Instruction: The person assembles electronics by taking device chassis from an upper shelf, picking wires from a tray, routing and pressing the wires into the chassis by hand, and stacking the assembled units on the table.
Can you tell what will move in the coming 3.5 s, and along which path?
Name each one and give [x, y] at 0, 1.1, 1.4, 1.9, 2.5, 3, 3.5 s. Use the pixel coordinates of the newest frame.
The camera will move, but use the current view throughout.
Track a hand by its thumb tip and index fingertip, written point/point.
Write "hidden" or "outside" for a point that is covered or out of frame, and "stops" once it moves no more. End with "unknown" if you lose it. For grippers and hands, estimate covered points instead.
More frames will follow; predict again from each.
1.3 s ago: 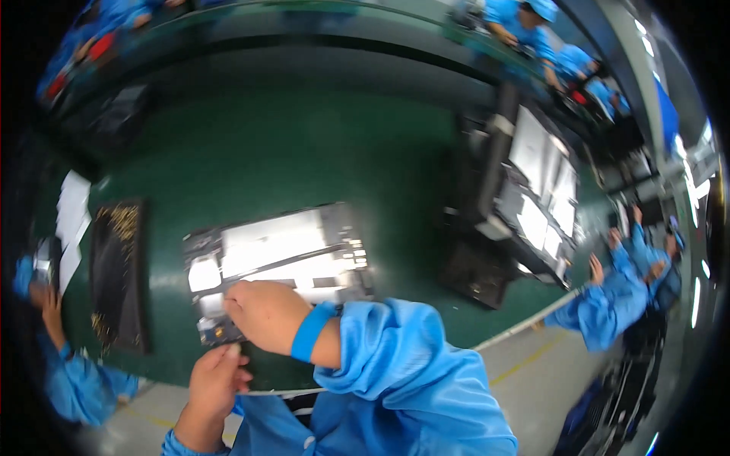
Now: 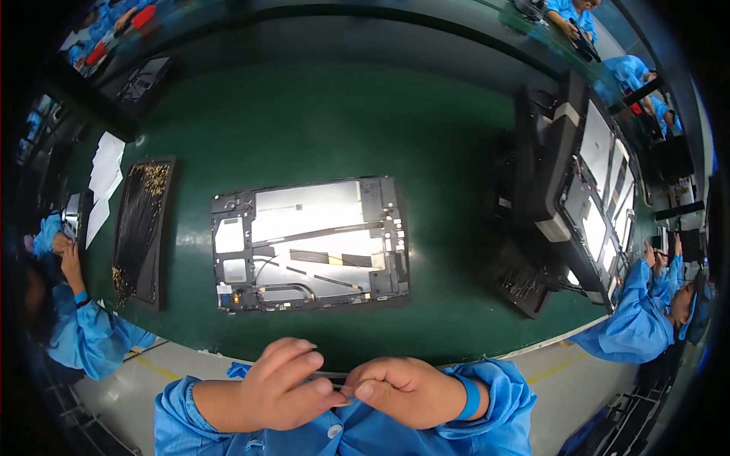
black and silver device chassis on foam pad: [309, 244] [309, 244] [309, 244] [309, 244] [311, 242] [280, 64] outside
black and silver device chassis on foam pad: [595, 192] [595, 192] [595, 192] [595, 192] [595, 192] [595, 192] [580, 177]
white pointed pressing tool: hidden [380, 297] [374, 293] [371, 294] [395, 291] [576, 359] [555, 340]
left hand: [336, 397]/[334, 384] [331, 310]/[335, 297] [332, 308]/[335, 299] [334, 307]/[335, 300] [267, 291]/[267, 269] [258, 134]/[237, 107] [521, 209]/[515, 205]
right hand: [360, 387]/[349, 388] [403, 272]/[403, 247] [396, 280]/[398, 254] [391, 280]/[389, 262] [413, 255]/[401, 245] [627, 330]/[619, 302] [589, 288]/[572, 280]

